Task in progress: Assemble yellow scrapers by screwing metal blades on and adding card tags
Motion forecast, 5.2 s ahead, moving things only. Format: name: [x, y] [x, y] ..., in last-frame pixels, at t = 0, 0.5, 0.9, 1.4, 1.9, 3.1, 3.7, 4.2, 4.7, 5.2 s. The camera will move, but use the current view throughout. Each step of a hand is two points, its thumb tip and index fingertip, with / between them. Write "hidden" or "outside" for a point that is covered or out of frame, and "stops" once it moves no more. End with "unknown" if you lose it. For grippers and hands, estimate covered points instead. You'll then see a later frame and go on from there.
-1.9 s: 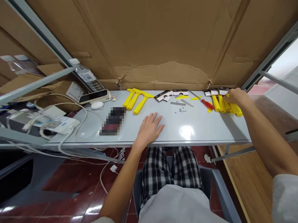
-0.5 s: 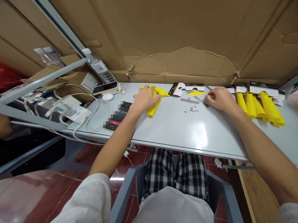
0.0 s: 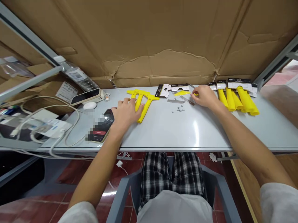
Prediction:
yellow scraper handle: [146, 108] [148, 105] [152, 108] [154, 106] [155, 108] [155, 108] [154, 107] [154, 106] [154, 108] [157, 112]
metal scraper blade: [185, 99] [185, 99] [185, 99] [185, 99] [185, 99] [185, 99] [188, 100] [192, 101] [184, 97] [181, 100]
left hand: [143, 105]/[137, 101] [156, 102]/[155, 97] [161, 102]/[155, 85] [165, 98]/[163, 96] [164, 99]/[163, 97] [166, 100]/[165, 98] [166, 100]/[164, 97] [165, 99]/[163, 96] [167, 100]/[165, 98] [171, 105]/[171, 103]
right hand: [193, 94]/[194, 95] [188, 98]/[191, 99] [185, 100]/[189, 100] [187, 101]/[188, 99] [190, 96]/[188, 94] [196, 102]/[194, 102] [196, 103]/[195, 103] [200, 105]/[199, 104] [184, 102]/[191, 102] [181, 104]/[187, 104]

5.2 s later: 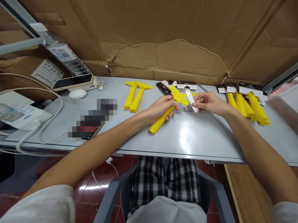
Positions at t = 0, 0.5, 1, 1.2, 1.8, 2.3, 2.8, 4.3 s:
yellow scraper handle: [166, 113] [166, 113] [166, 113] [167, 113] [167, 113] [167, 114] [170, 114] [165, 120]
metal scraper blade: [191, 100] [196, 103] [193, 98] [191, 97] [189, 97] [199, 94] [199, 92] [180, 93]
left hand: [178, 105]/[179, 103] [178, 106]/[179, 105] [178, 106]/[180, 104] [178, 106]/[181, 103] [179, 107]/[180, 105] [180, 109]/[182, 105] [180, 101]/[182, 102] [178, 96]/[177, 100]
right hand: [191, 105]/[194, 105] [190, 107]/[197, 105] [191, 104]/[190, 101] [191, 106]/[192, 96] [191, 107]/[190, 98] [192, 103]/[193, 81] [201, 89]/[203, 87] [185, 101]/[186, 101]

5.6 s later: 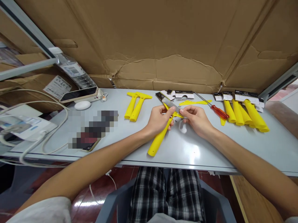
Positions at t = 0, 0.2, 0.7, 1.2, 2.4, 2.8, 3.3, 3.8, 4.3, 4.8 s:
yellow scraper handle: [162, 131] [161, 131] [160, 131] [159, 131] [159, 132] [159, 132] [159, 132] [170, 134] [181, 133] [180, 135]
metal scraper blade: [172, 105] [172, 105] [172, 105] [172, 106] [172, 107] [172, 107] [173, 107] [174, 110] stops
left hand: [176, 107]/[173, 113] [175, 107]/[173, 114] [177, 107]/[173, 113] [171, 104]/[171, 112] [172, 104]/[171, 113] [173, 104]/[171, 113] [173, 104]/[170, 113] [169, 104]/[169, 107] [173, 109]/[168, 102] [175, 111]/[172, 106]
right hand: [178, 111]/[181, 113] [178, 112]/[182, 115] [179, 112]/[180, 114] [178, 113]/[180, 117] [177, 112]/[177, 123] [178, 112]/[179, 122] [179, 113]/[183, 125] [182, 112]/[185, 123] [185, 110]/[183, 114] [181, 112]/[181, 116]

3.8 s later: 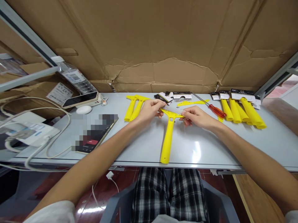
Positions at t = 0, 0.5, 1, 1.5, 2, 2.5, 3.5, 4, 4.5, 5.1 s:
yellow scraper handle: [169, 134] [180, 133] [179, 135] [177, 137] [178, 136] [176, 136] [179, 132] [193, 112] [195, 109] [190, 116]
metal scraper blade: [172, 110] [176, 110] [175, 111] [172, 112] [176, 112] [173, 111] [176, 109] [192, 92] [197, 90] [189, 96]
yellow clamp plate: [185, 103] [185, 103] [185, 103] [185, 103] [185, 103] [185, 103] [185, 103] [185, 103] [189, 102] [166, 98]
left hand: [167, 105]/[167, 108] [171, 110]/[166, 103] [173, 111]/[170, 107] [173, 113]/[169, 105] [173, 112]/[170, 107] [172, 113]/[168, 106] [168, 108]/[163, 102] [170, 104]/[167, 101] [186, 104]/[189, 101] [162, 99]/[170, 98]
right hand: [180, 113]/[183, 122] [182, 111]/[181, 114] [179, 113]/[179, 116] [178, 112]/[178, 117] [180, 114]/[179, 115] [180, 114]/[180, 115] [183, 111]/[182, 114] [201, 96]/[200, 98] [205, 95]/[204, 95] [197, 99]/[196, 101]

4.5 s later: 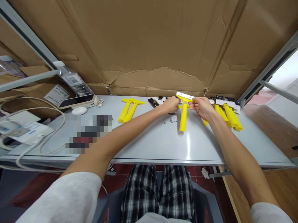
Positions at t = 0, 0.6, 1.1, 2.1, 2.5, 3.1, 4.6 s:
yellow scraper handle: [184, 113] [179, 119] [172, 134] [169, 131] [168, 132] [168, 135] [167, 136]
metal scraper blade: [185, 96] [178, 101] [168, 113] [167, 112] [166, 112] [165, 114] [167, 115]
yellow clamp plate: [179, 106] [157, 102] [158, 110] [152, 106] [155, 107] [156, 108] [164, 114]
left hand: [176, 108]/[179, 105] [154, 103]/[161, 102] [155, 111]/[163, 105] [155, 110]/[157, 110] [159, 111]/[155, 116] [158, 113]/[155, 118] [161, 114]/[163, 110]
right hand: [192, 100]/[191, 101] [185, 104]/[184, 105] [173, 116]/[173, 117] [173, 114]/[173, 116] [172, 114]/[172, 115] [172, 117]/[171, 118] [171, 116]/[170, 119]

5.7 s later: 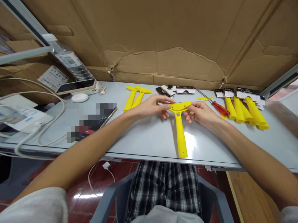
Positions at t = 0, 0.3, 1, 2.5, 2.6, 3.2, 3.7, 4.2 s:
yellow scraper handle: [180, 131] [181, 130] [182, 129] [186, 123] [185, 122] [181, 125] [185, 130] [179, 133]
metal scraper blade: hidden hidden hidden [177, 101] [174, 101] [175, 102] [179, 106] [176, 108]
yellow clamp plate: [180, 107] [179, 105] [180, 105] [190, 95] [191, 98] [190, 105] hidden hidden
left hand: [174, 107]/[176, 104] [172, 106]/[173, 98] [170, 103]/[174, 100] [169, 102]/[173, 100] [168, 101]/[172, 100] [168, 101]/[171, 101] [172, 105]/[175, 103] [173, 108]/[173, 101]
right hand: [183, 108]/[183, 111] [184, 108]/[182, 108] [187, 106]/[188, 102] [199, 94]/[201, 94] [200, 96]/[202, 93] [196, 103]/[198, 103] [185, 107]/[188, 110] [181, 109]/[183, 111]

